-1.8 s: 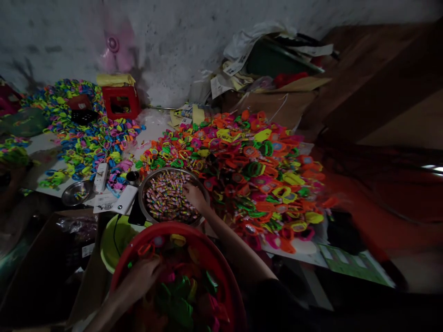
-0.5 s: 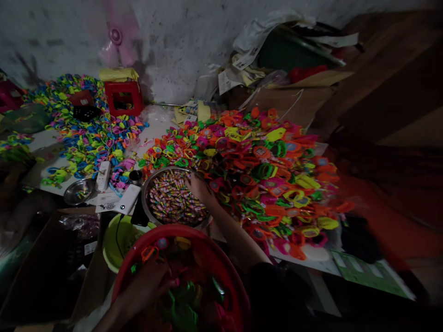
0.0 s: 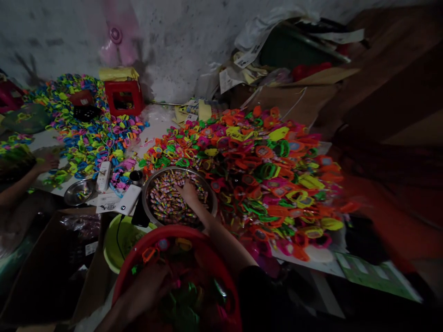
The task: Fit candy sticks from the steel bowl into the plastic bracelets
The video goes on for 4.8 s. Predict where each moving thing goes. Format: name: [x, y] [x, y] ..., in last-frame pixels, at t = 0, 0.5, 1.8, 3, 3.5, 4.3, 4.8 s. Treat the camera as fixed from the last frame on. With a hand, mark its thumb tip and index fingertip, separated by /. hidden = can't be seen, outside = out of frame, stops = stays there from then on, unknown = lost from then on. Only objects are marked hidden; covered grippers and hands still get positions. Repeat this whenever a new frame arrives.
left hand: [176, 284]/[171, 283] [176, 283]/[171, 283] [165, 260]/[170, 238] [166, 261]/[169, 237] [164, 263]/[164, 242] [166, 265]/[170, 247] [167, 265]/[171, 249]
right hand: [176, 185]/[185, 181] [174, 186]/[182, 184] [156, 255]/[154, 252] [151, 257]/[149, 257] [185, 188]/[177, 184] [182, 187]/[180, 181] [183, 189]/[181, 182]

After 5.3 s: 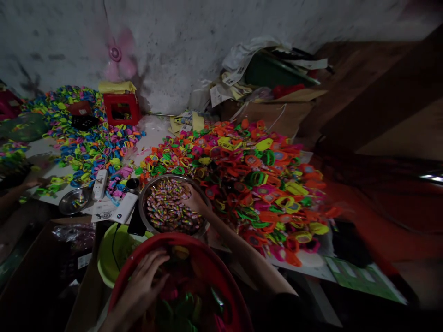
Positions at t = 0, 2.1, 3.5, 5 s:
bunch of wrapped candy sticks: hidden [182, 267] [182, 269] [187, 257]
left hand: [164, 274]/[169, 259] [184, 275]/[194, 250] [180, 274]/[195, 252] [188, 282]/[186, 242]
right hand: [179, 197]/[179, 186] [172, 265]/[172, 263] [170, 264]/[174, 263] [174, 258]/[172, 252]

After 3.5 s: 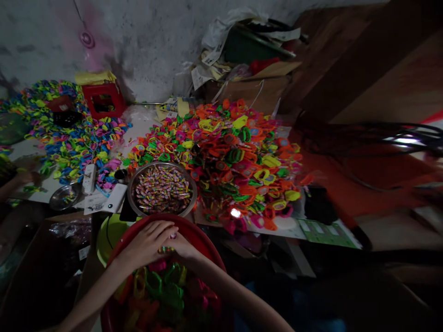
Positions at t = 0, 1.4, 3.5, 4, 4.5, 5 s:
bunch of wrapped candy sticks: [167, 244] [171, 234] hidden hidden hidden [148, 249]
left hand: [166, 249]/[178, 229] [172, 255]/[169, 221] [163, 261]/[173, 254] [177, 266]/[178, 251] [177, 272]/[180, 256] [161, 253]/[156, 248]
right hand: [156, 242]/[160, 241] [159, 236]/[158, 231] [152, 266]/[142, 253] [154, 265]/[143, 252] [152, 271]/[145, 257] [175, 255]/[167, 234]

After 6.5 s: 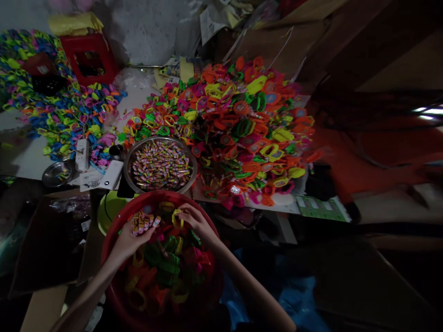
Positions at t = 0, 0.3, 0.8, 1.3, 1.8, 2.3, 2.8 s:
bunch of wrapped candy sticks: [142, 223] [143, 224] [144, 225] [146, 222] [145, 222] [142, 213] hidden
yellow plastic watch bracelet: [178, 218] [174, 218] [172, 218] [168, 220] [167, 217] [167, 213] [188, 216]
single wrapped candy stick: [156, 222] [159, 224] [160, 227] [161, 227] [159, 226] [159, 217] [175, 216]
left hand: [153, 228]/[150, 220] [157, 229]/[152, 219] [156, 232]/[154, 218] [156, 232]/[156, 215] [155, 233]/[156, 215] [149, 219]/[147, 212] unknown
right hand: [178, 213]/[177, 214] [173, 213]/[171, 214] [163, 227]/[162, 217] [161, 226]/[162, 220] [160, 226]/[163, 223] [163, 217]/[163, 207] [175, 227]/[175, 212]

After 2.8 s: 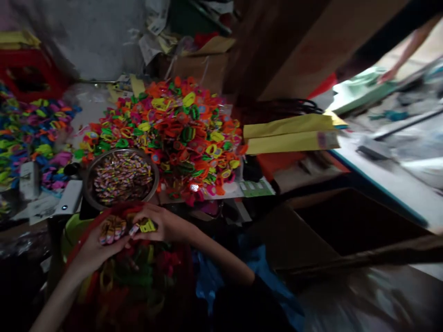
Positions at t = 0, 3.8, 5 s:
yellow plastic watch bracelet: [147, 226] [143, 238] [141, 225]
single wrapped candy stick: [134, 230] [128, 251] [138, 255]
right hand: [134, 241]/[134, 225] [134, 266]/[130, 227] [136, 238]/[134, 207]

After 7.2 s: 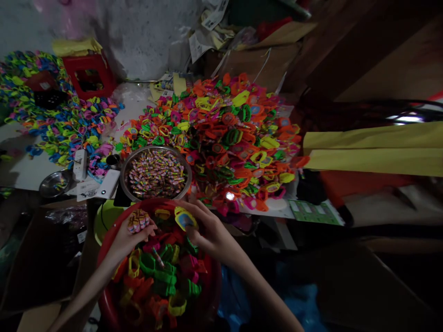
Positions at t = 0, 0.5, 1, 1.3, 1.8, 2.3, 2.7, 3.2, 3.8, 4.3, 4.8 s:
bunch of wrapped candy sticks: [138, 221] [139, 222] [139, 220] [139, 219] [138, 220] [137, 217] [135, 216] [135, 218] [125, 221] [121, 221] [125, 224]
yellow plastic watch bracelet: [185, 219] [185, 209] [177, 221] [191, 201] [187, 208] [185, 211] [260, 179] [215, 192] [202, 93] hidden hidden
right hand: [189, 226]/[175, 202] [186, 219]/[182, 200] [191, 214]/[187, 214] [198, 205]/[202, 212] [193, 212]/[195, 216] [226, 202]/[220, 204] [232, 205]/[226, 206] [209, 208]/[210, 204] [242, 140]/[263, 109] [168, 239]/[163, 227] [168, 240]/[165, 236]

